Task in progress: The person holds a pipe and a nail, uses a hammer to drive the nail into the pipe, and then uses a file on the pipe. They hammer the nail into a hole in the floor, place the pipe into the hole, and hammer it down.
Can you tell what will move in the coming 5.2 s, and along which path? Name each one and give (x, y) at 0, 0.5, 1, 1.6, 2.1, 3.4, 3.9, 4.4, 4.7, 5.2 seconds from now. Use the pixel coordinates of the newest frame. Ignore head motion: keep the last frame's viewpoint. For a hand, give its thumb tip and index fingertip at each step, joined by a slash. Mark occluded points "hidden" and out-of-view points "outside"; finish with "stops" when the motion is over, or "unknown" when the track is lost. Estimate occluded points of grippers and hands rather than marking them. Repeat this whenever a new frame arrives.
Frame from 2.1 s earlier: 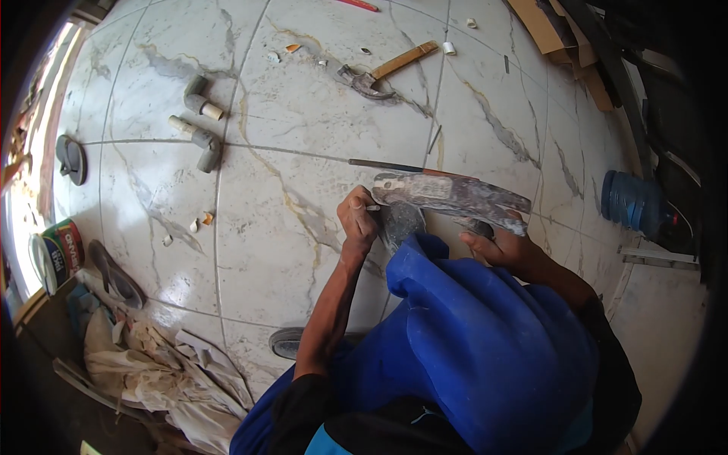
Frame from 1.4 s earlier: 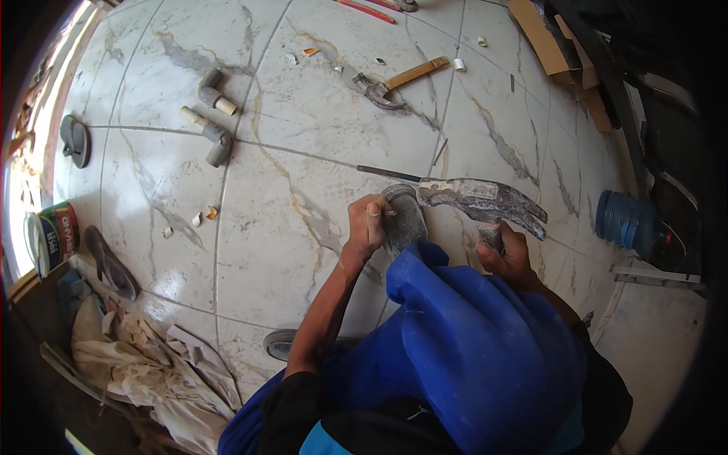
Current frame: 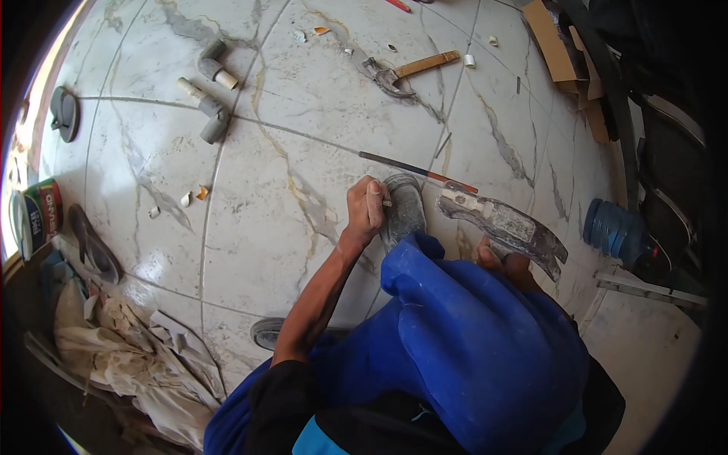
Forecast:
worn metal claw hammer: (503, 233) (452, 221) (476, 202) (476, 189) (469, 211) (455, 180) (462, 180) (439, 186) stops
long steel nail: (387, 204) (380, 200) (373, 195) (374, 198) (374, 216) (367, 213) (368, 211) (370, 213) stops
gray PVC pipe elbow: hidden hidden hidden (380, 200) (380, 200) (364, 209) stops
left hand: (372, 179)/(380, 197) (366, 173)/(380, 192) (357, 175)/(373, 196) (324, 185)/(353, 172) (340, 191)/(364, 195) (366, 215)/(367, 191) (374, 212)/(368, 188) (371, 211)/(368, 190) (373, 212)/(365, 194) (378, 212)/(364, 193)
right hand: (457, 290)/(455, 258) (453, 247)/(455, 235) (469, 229)/(475, 217) (477, 220)/(474, 206) (469, 234)/(466, 217) (462, 203)/(473, 195) (458, 193)/(467, 184) (388, 225)/(383, 215) (390, 231)/(388, 214) (406, 220)/(411, 214)

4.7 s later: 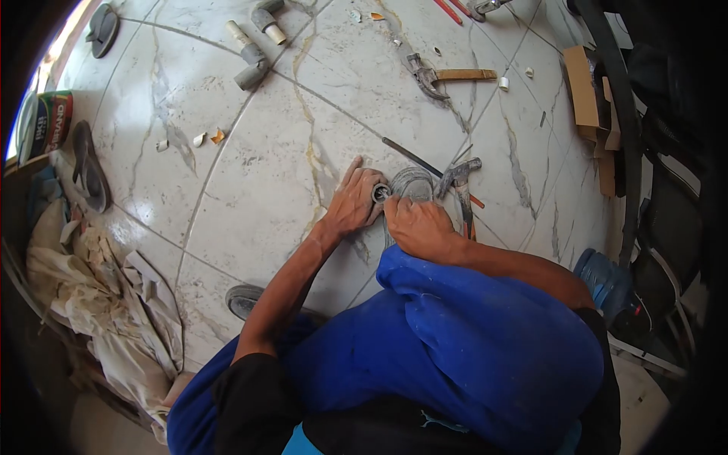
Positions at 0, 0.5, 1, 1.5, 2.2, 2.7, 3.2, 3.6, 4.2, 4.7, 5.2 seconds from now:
long steel nail: (387, 196) (394, 188) (389, 189) (389, 181) (389, 170) (394, 188) (396, 195) (419, 171) (396, 182) (395, 142) (393, 94)
gray PVC pipe elbow: (381, 193) (381, 190) (381, 191) (380, 189) (381, 189) (367, 182) (372, 188) (371, 177) (383, 173) (396, 180) (268, 130)
left hand: (385, 198)/(382, 177) (390, 199)/(381, 177) (392, 197)/(379, 175) (386, 197)/(380, 174) (393, 198)/(379, 174) (376, 189)/(371, 165) (378, 195)/(377, 169) (393, 183)/(380, 161) (387, 184)/(377, 154) (389, 183)/(369, 162) (308, 141)/(277, 110)
right hand: (400, 217)/(402, 200) (422, 205)/(428, 201) (414, 197)/(418, 195) (393, 193)/(400, 193) (407, 173)/(420, 168) (415, 192)/(423, 189) (424, 199)/(425, 195) (446, 177)/(456, 172) (410, 191)/(412, 186) (433, 197)/(442, 194) (421, 126)/(402, 104)

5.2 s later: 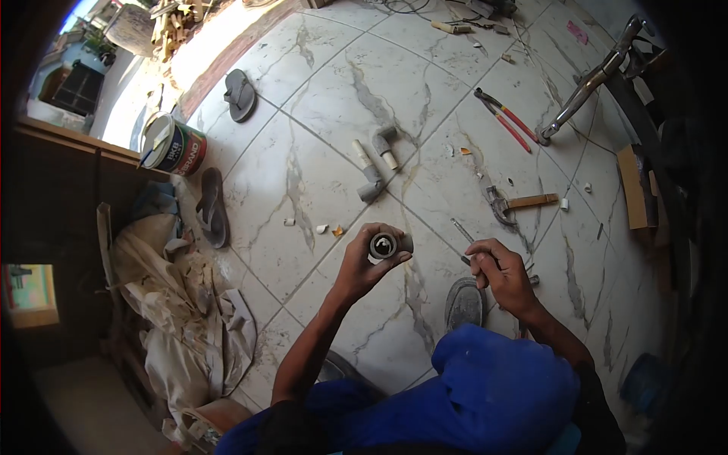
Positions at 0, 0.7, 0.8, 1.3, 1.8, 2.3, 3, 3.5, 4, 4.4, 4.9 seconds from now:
long steel nail: (464, 232) (404, 326) (393, 335) (395, 356) (490, 237) (441, 256) (453, 273) (499, 256) (507, 266) (488, 288) (479, 299)
gray PVC pipe elbow: (387, 245) (388, 304) (385, 314) (376, 346) (322, 308) (355, 312) (363, 320) (434, 267) (454, 272) (462, 281) (464, 287)
left hand: (409, 256)/(393, 232) (390, 313)/(379, 289) (383, 323)/(369, 308) (388, 359)/(369, 342) (350, 320)/(336, 303) (371, 316)/(359, 290) (383, 337)/(382, 305) (434, 276)/(440, 253) (459, 279)/(461, 257) (464, 290)/(473, 271) (465, 295)/(476, 276)
right hand: (479, 254)/(470, 238) (404, 306)/(412, 286) (399, 326)/(411, 304) (390, 351)/(403, 341) (485, 239)/(494, 242) (456, 259)/(455, 260) (446, 270)/(443, 263) (495, 255)/(491, 249) (506, 266)/(503, 260) (488, 290)/(491, 282) (477, 302)/(481, 295)

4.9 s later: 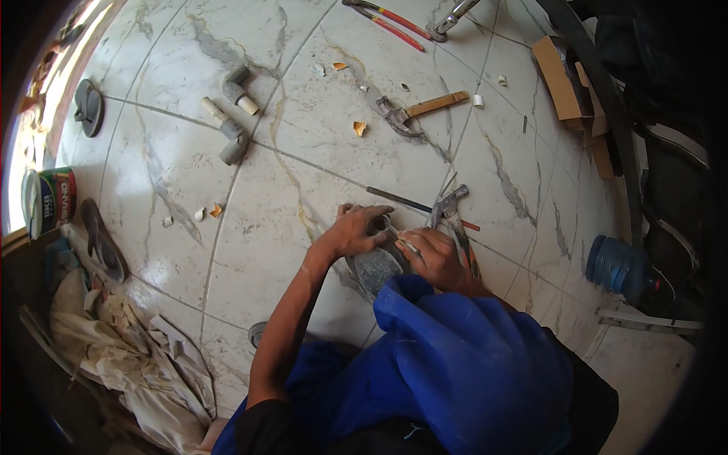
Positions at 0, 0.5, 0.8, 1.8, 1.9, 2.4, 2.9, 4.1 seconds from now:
worn metal claw hammer: (455, 222) (455, 222) (455, 222) (469, 219) (484, 220) (479, 243) (482, 226) (473, 225)
long steel nail: (402, 238) (384, 227) (386, 225) (392, 219) (390, 220) (355, 276) (429, 263) (405, 249)
left hand: (384, 234)/(391, 206) (383, 237)/(377, 189) (384, 236)/(382, 195) (385, 219)/(385, 211) (385, 219)/(386, 211) (376, 249)/(379, 237) (436, 246)/(420, 249) (419, 229)/(403, 246)
right hand: (401, 243)/(403, 233) (394, 245)/(388, 235) (392, 240)/(388, 229) (464, 237)/(469, 229) (471, 247)/(473, 235) (466, 271)/(469, 255) (471, 254)/(472, 250) (460, 257)/(464, 252)

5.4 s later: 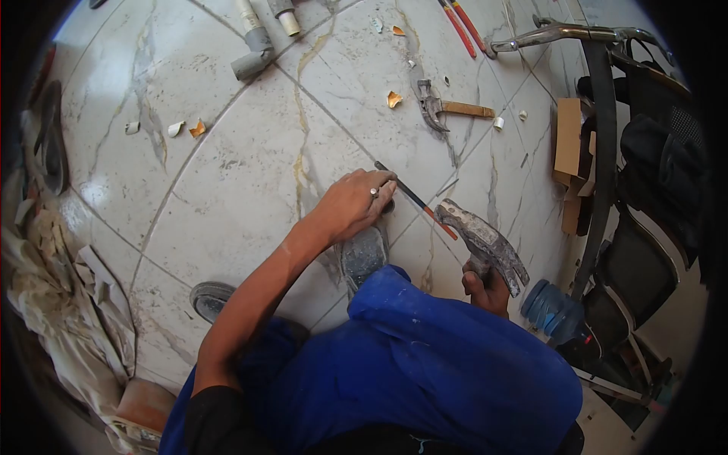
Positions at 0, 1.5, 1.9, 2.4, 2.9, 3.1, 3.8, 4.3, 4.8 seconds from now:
worn metal claw hammer: (482, 248) (477, 262) (473, 254) (459, 254) (464, 268) (465, 268) (462, 272) (466, 281) (440, 283)
long steel nail: (374, 192) (357, 247) (355, 244) (362, 249) (360, 249) (359, 247) (365, 248) (375, 266) (372, 260)
gray PVC pipe elbow: (387, 205) (353, 254) (359, 256) (384, 256) (384, 256) (384, 256) (384, 256) hidden hidden
left hand: (392, 180)/(392, 184) (362, 246)/(349, 243) (361, 243)/(351, 240) (362, 246)/(369, 242) (367, 249)/(369, 246) (365, 248)/(365, 244) (378, 250)/(372, 249) (390, 259)/(376, 262) (386, 266)/(376, 257)
right hand: (463, 273)/(466, 263) (464, 285)/(464, 274) (460, 277)/(457, 265) (450, 275)/(450, 260) (451, 288)/(453, 271) (453, 289)/(451, 276) (448, 292)/(454, 274) (461, 305)/(461, 282) (445, 308)/(447, 289)

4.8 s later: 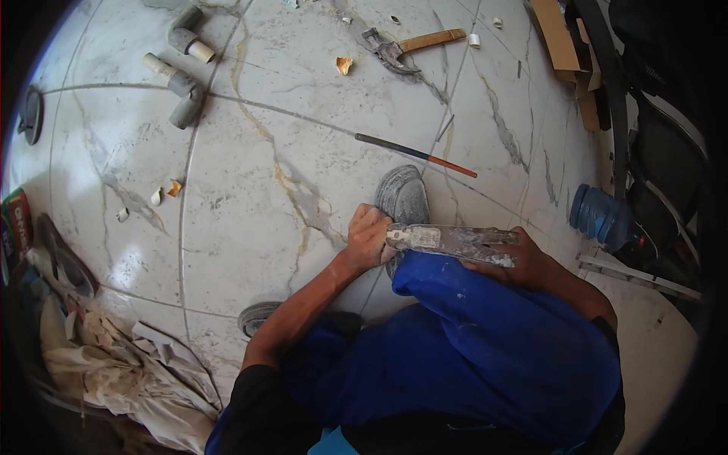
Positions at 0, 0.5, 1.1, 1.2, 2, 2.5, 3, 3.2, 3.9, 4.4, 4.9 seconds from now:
worn metal claw hammer: (461, 243) (515, 241) (465, 247) (514, 244) (476, 261) (491, 252) (495, 233) (497, 234) (482, 211) (478, 207) (466, 215)
long steel nail: (386, 238) (394, 243) (396, 243) (396, 244) (398, 245) (398, 251) (355, 233) (365, 228) (339, 234) (356, 230) (371, 249)
left hand: (402, 239)/(388, 233) (398, 238)/(387, 236) (402, 234)/(388, 238) (401, 235)/(388, 238) (403, 236)/(390, 239) (403, 238)/(389, 238) (377, 240)/(368, 224) (384, 250)/(379, 221) (351, 225)/(355, 240) (368, 215)/(372, 242) (383, 229)/(387, 240)
right hand: (471, 271)/(470, 246) (482, 262)/(477, 239) (477, 267)/(473, 254) (485, 262)/(482, 252) (478, 268)/(480, 257) (480, 265)/(478, 247) (487, 253)/(484, 230) (488, 259)/(487, 234) (475, 235)/(474, 217) (473, 233)/(470, 210) (468, 239)/(464, 214)

